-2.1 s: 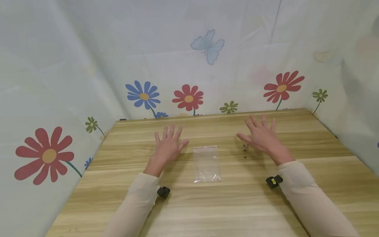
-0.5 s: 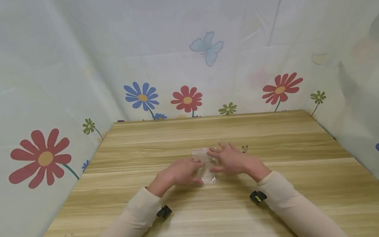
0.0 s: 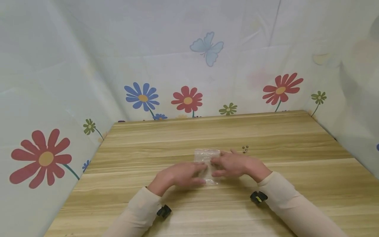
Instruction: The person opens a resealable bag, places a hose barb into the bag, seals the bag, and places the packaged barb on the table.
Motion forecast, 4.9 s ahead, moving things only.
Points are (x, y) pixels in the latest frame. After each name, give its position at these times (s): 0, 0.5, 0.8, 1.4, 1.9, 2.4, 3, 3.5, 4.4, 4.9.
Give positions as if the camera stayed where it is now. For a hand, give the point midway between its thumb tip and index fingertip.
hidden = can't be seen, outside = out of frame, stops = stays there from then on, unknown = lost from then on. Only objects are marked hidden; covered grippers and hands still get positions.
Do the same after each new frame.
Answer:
clear resealable plastic bag: (207, 166) (205, 164) (201, 161) (202, 159) (204, 158) (205, 159) (209, 160) stops
left hand: (202, 172) (201, 164) (203, 171) (198, 168) (193, 165) (188, 163) (195, 157) (199, 154) stops
right hand: (207, 167) (207, 165) (207, 160) (210, 165) (212, 170) (211, 172) (215, 155) (219, 156) (220, 156) (218, 153)

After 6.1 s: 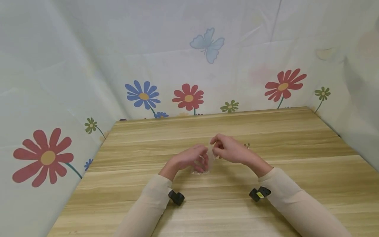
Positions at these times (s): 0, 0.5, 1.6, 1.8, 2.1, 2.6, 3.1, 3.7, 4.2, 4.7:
right hand: (209, 146) (209, 144) (209, 149) (212, 149) (215, 146) (211, 148) (209, 155) (211, 150) (216, 143) (235, 140)

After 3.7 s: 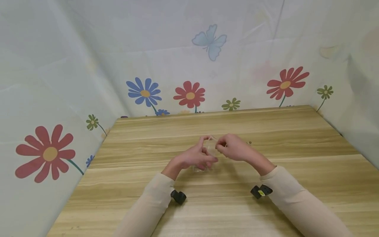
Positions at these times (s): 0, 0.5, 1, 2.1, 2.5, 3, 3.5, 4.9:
small metal hose barb: hidden (247, 155) (247, 155) (247, 156) (245, 155) (234, 147) (229, 146) (216, 143)
right hand: (212, 148) (218, 142) (236, 139) (247, 153) (243, 152) (231, 148) (226, 147) (214, 142)

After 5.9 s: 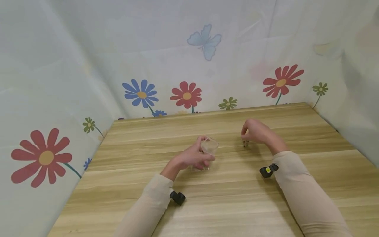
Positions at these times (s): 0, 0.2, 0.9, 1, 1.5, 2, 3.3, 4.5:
small metal hose barb: (245, 146) (245, 146) (244, 146) (243, 146) (228, 139) (214, 144) hidden hidden
right hand: (238, 136) (239, 139) (242, 145) (242, 145) (225, 139) (211, 143) (224, 130) (243, 136)

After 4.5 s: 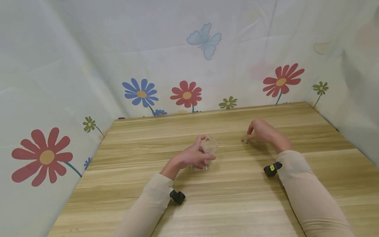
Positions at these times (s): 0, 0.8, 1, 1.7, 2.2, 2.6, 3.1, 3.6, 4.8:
small metal hose barb: (246, 140) (248, 140) (247, 139) (246, 140) (239, 136) (229, 133) (222, 137) (212, 144) hidden
right hand: (243, 136) (244, 140) (244, 140) (244, 140) (235, 134) (225, 134) (219, 139) (209, 144) (214, 137)

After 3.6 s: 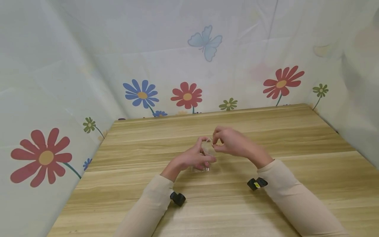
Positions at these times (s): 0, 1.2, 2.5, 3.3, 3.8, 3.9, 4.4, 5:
right hand: (210, 145) (215, 139) (238, 140) (239, 142) (240, 143) (240, 143) (244, 144) (246, 144)

